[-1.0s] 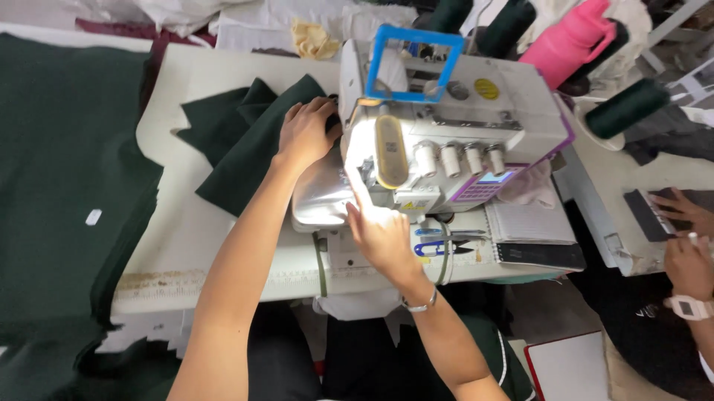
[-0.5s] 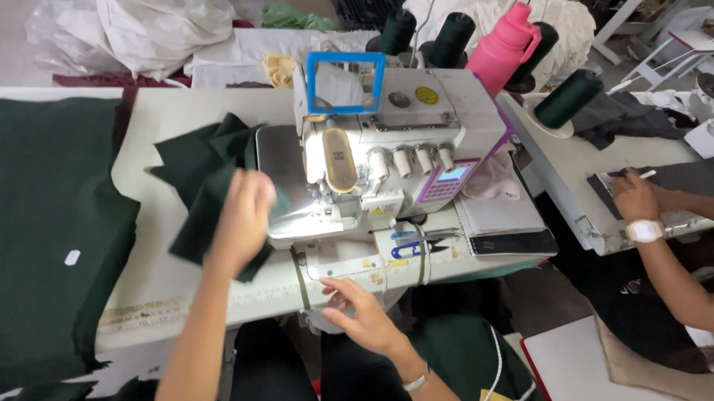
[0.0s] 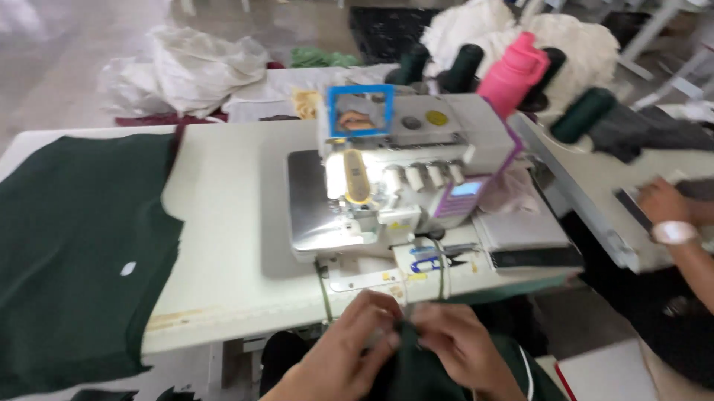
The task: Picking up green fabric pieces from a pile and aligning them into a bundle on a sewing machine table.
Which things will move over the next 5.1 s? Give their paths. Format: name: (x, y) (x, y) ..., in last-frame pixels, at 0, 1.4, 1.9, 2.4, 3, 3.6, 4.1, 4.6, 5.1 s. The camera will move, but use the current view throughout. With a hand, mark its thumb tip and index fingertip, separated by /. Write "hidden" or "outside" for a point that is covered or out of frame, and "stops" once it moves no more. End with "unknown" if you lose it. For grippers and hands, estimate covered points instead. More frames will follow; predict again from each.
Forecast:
dark green fabric piece: (408, 368) hidden hidden (382, 329) (307, 320) (320, 314) (334, 318) (347, 321) (366, 314)

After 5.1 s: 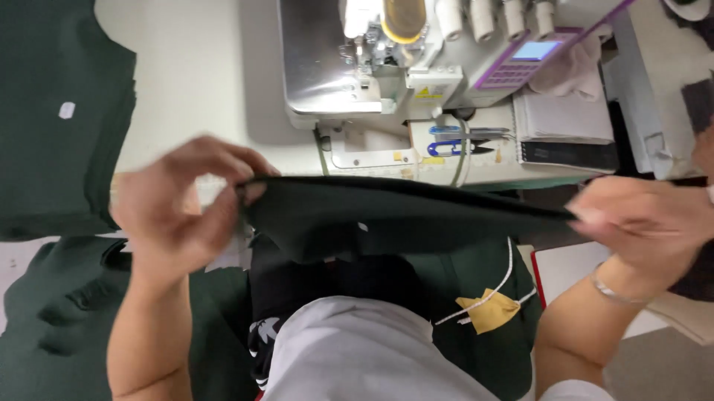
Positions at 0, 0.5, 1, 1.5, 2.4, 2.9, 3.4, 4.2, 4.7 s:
dark green fabric piece: (390, 217) (581, 236) outside (497, 299) (533, 361) (536, 323) (468, 306) (470, 302) (509, 323)
white cord: (500, 284) (500, 284) (500, 284) (490, 285) (478, 287) (363, 276) (360, 288) (360, 288) hidden
left hand: (253, 175)/(247, 172) (551, 330)/(547, 302) outside (474, 227)/(474, 233) (459, 331)/(457, 333) (291, 240)/(284, 237) (292, 246)/(270, 220) (424, 268)/(429, 260) (496, 307)/(503, 301)
right hand: (563, 226)/(576, 218) outside outside (582, 233)/(576, 228) (565, 351)/(568, 340) (545, 276)/(564, 265) (539, 314)/(529, 291) (497, 381)/(522, 360) (430, 323)/(447, 318)

